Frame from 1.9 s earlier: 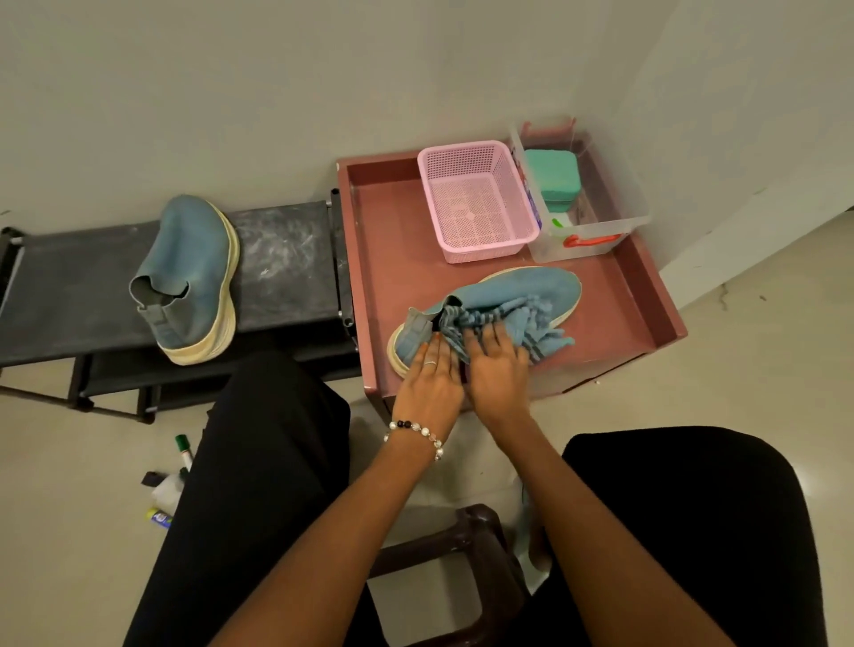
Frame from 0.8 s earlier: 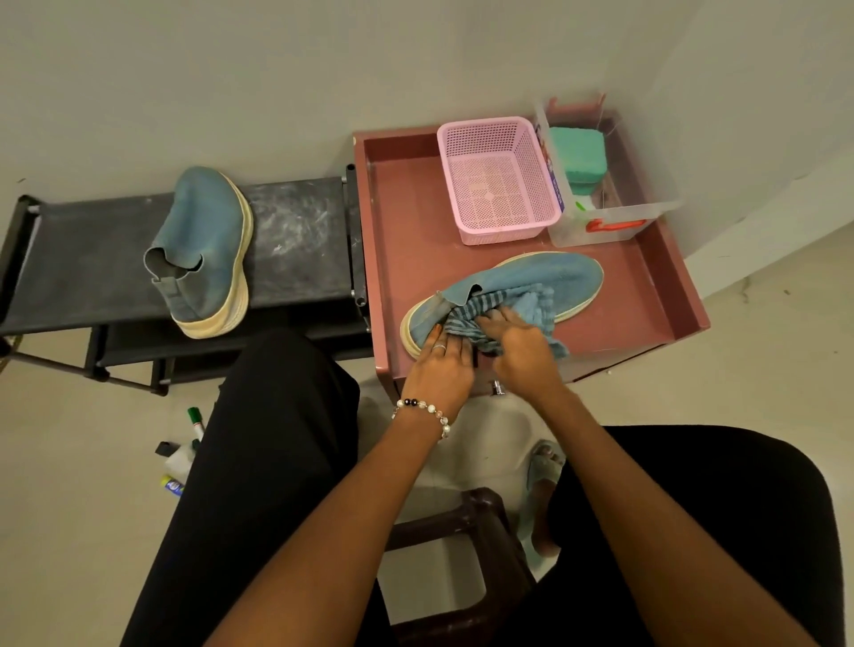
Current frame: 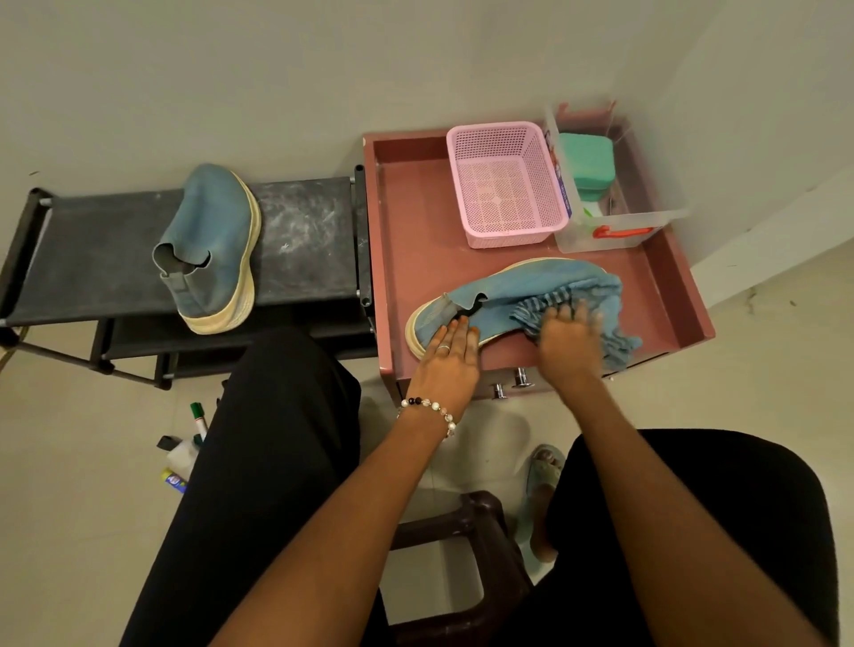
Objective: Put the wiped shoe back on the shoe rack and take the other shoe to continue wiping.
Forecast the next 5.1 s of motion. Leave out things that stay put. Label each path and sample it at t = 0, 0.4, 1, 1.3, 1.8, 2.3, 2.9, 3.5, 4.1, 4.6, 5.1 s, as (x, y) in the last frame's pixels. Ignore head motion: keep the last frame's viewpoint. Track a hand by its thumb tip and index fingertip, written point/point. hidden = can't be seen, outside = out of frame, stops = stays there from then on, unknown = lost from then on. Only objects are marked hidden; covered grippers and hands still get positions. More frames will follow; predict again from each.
blue checked cloth: (579, 311) (550, 314) (569, 312) (537, 321) (592, 316) (573, 308) (576, 337) (589, 303) (566, 307) stops
left hand: (457, 365)/(464, 342) (454, 363)/(460, 347) (455, 359)/(467, 332) (456, 363)/(463, 328) (461, 367)/(470, 351) (448, 386)/(465, 347) (456, 354)/(471, 313) (506, 356)/(516, 306) (499, 371)/(510, 316) (494, 379)/(510, 319) (493, 385)/(508, 319)
right hand: (556, 338)/(553, 312) (568, 360)/(535, 312) (596, 353)/(555, 308) (502, 342)/(506, 317) (566, 337)/(565, 310) (592, 341)/(558, 303) (595, 345)/(576, 315) (547, 338)/(559, 310) (545, 344)/(530, 315) (551, 348)/(534, 308) (536, 341)/(521, 317)

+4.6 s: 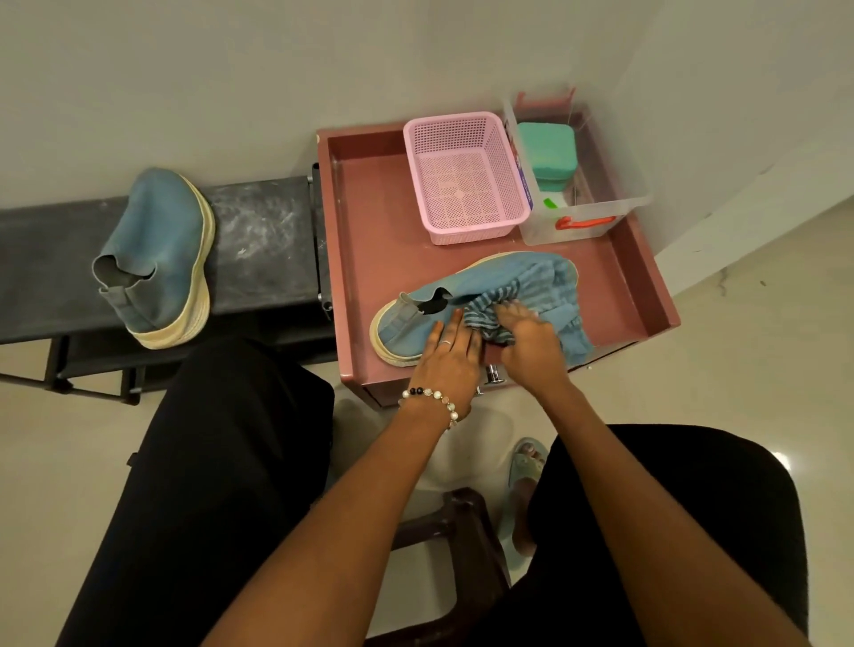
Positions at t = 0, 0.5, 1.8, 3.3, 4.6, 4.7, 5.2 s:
blue slip-on shoe: (475, 300) (475, 300) (466, 302) (467, 316) (471, 292) (464, 287) (473, 270)
blue checked cloth: (531, 303) (528, 305) (537, 303) (442, 333) (537, 283) (529, 276) (433, 292)
left hand: (461, 379)/(474, 317) (460, 386)/(473, 317) (401, 382)/(419, 346) (358, 353)/(377, 302) (403, 367)/(395, 301) (416, 364)/(396, 298) (393, 335)/(362, 281)
right hand: (517, 345)/(499, 305) (501, 339)/(486, 314) (509, 346)/(511, 310) (438, 374)/(403, 328) (559, 323)/(528, 277) (548, 315)/(519, 267) (439, 368)/(394, 311)

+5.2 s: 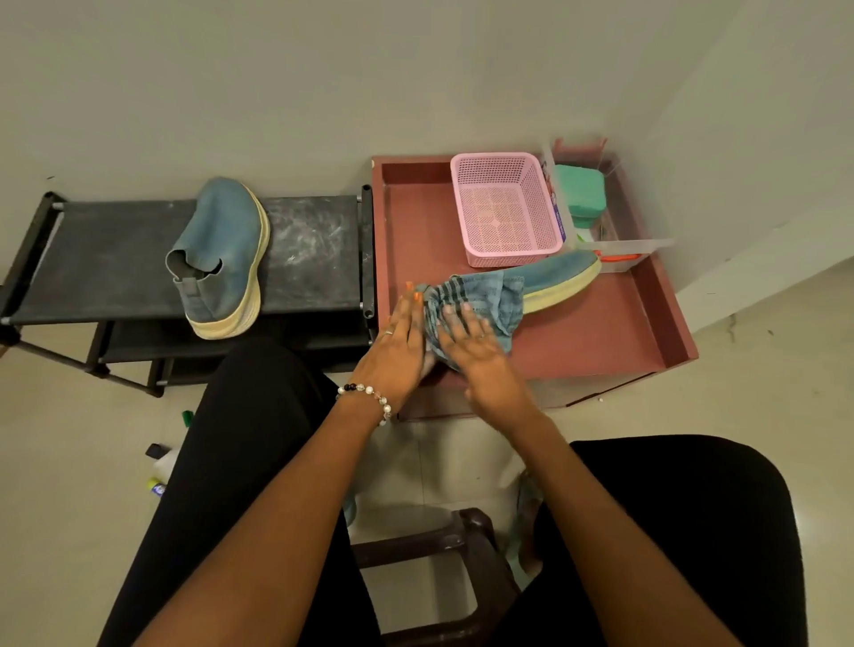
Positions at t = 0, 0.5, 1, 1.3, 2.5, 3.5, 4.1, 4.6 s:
blue slip-on shoe: (514, 289) (500, 287) (503, 294) (503, 296) (500, 290) (493, 290) (493, 284) (492, 283)
blue checked cloth: (475, 307) (509, 318) (493, 352) (610, 278) (598, 266) (552, 286) (528, 293) (523, 308)
left hand: (435, 343)/(411, 291) (432, 342)/(415, 289) (428, 351)/(419, 291) (431, 358)/(428, 296) (415, 351)/(455, 293) (409, 350)/(453, 289) stops
right hand: (475, 377)/(438, 321) (484, 370)/(483, 324) (530, 349)/(494, 329) (622, 315)/(629, 264) (599, 319)/(605, 267) (515, 325)/(519, 304) (496, 324)/(502, 295) (494, 332)/(505, 311)

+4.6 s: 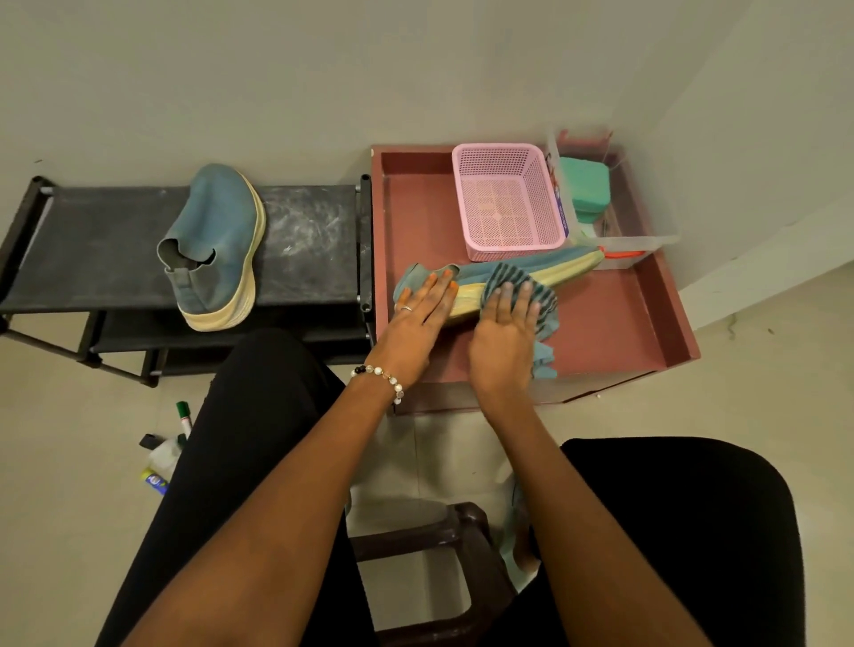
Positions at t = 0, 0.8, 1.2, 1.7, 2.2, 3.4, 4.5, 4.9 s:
blue slip-on shoe: (494, 279) (497, 285) (493, 290) (509, 306) (502, 329) (506, 335) (488, 331) (483, 325)
blue checked cloth: (524, 306) (618, 278) (554, 284) (532, 409) (542, 323) (600, 369) (523, 312) (530, 334)
left hand: (412, 343)/(452, 278) (405, 346)/(453, 287) (407, 356)/(457, 292) (430, 352)/(462, 331) (435, 369)/(450, 345) (440, 362)/(458, 319) (449, 363)/(464, 325) (448, 359)/(466, 322)
right hand: (495, 329)/(506, 308) (658, 274)/(649, 264) (500, 336)/(518, 283) (557, 395)/(533, 369) (543, 356)/(527, 320) (584, 388)/(576, 352) (503, 377)/(491, 333) (517, 386)/(507, 346)

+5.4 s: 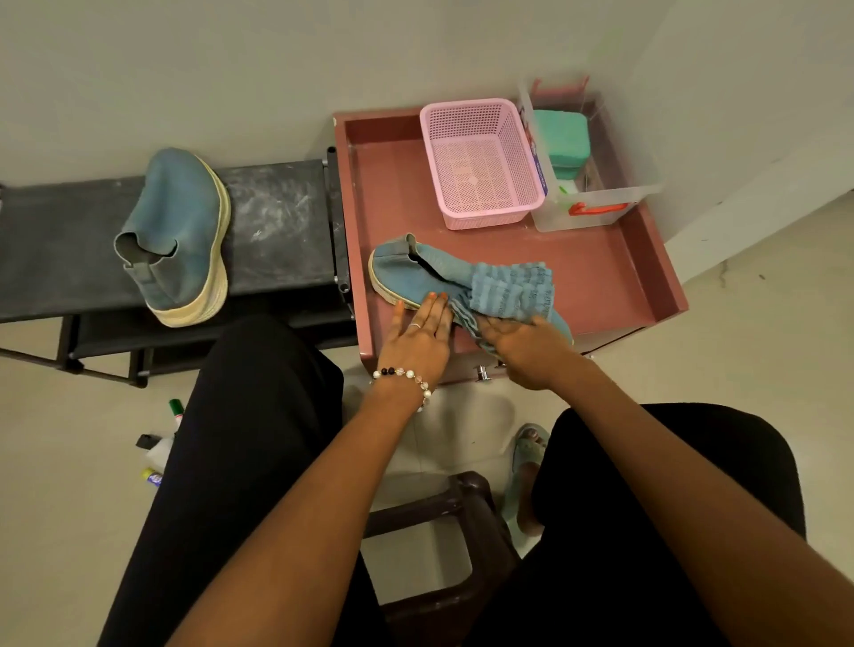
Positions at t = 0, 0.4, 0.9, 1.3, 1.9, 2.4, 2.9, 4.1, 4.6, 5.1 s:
blue slip-on shoe: (463, 293) (461, 290) (449, 297) (444, 282) (441, 285) (438, 282) (446, 286) stops
blue checked cloth: (506, 296) (495, 276) (487, 317) (488, 307) (477, 282) (474, 269) (498, 330) (485, 308) (490, 310) (486, 329)
left hand: (433, 330)/(445, 295) (436, 328)/(440, 293) (421, 323)/(427, 287) (442, 320)/(419, 268) (452, 327)/(417, 275) (441, 349)/(415, 276) (441, 361)/(417, 275) (407, 323)/(420, 274) stops
right hand: (502, 349)/(475, 303) (466, 318)/(451, 275) (464, 365)/(443, 333) (475, 360)/(458, 327) (442, 330)/(442, 283) (438, 302)/(430, 262) (495, 368)/(467, 326) (466, 346)/(450, 298) (459, 343)/(449, 295) (485, 362)/(465, 317)

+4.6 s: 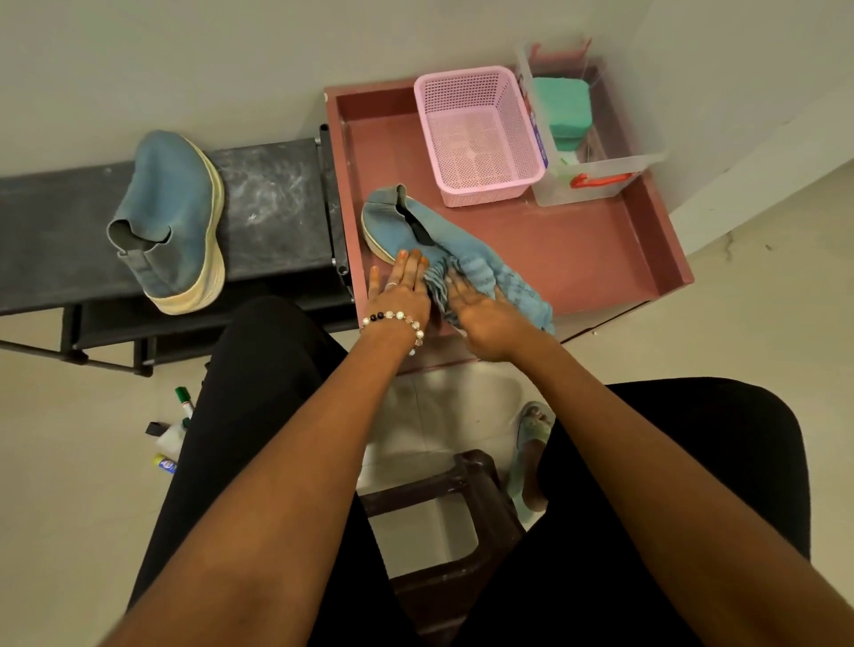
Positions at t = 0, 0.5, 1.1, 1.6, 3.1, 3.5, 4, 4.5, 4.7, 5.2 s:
blue slip-on shoe: (451, 263) (447, 261) (446, 260) (446, 269) (421, 265) stops
blue checked cloth: (491, 288) (488, 307) (491, 276) (545, 337) (474, 263) (469, 256) (475, 267) (467, 260) (468, 325) (455, 265)
left hand: (406, 295)/(419, 254) (407, 298)/(420, 252) (407, 297)/(418, 256) (399, 281)/(414, 243) (436, 323)/(420, 281) (420, 311)/(419, 280) (420, 309)/(417, 278) (419, 315)/(416, 279) (414, 311)/(418, 278) (420, 325)/(415, 278)
right hand: (461, 322)/(450, 274) (488, 341)/(466, 296) (449, 306)/(441, 257) (575, 330)/(534, 317) (443, 301)/(435, 262) (445, 292)/(443, 255) (451, 298)/(446, 263) (455, 293)/(440, 255) (485, 365)/(452, 323) (448, 295)/(439, 261)

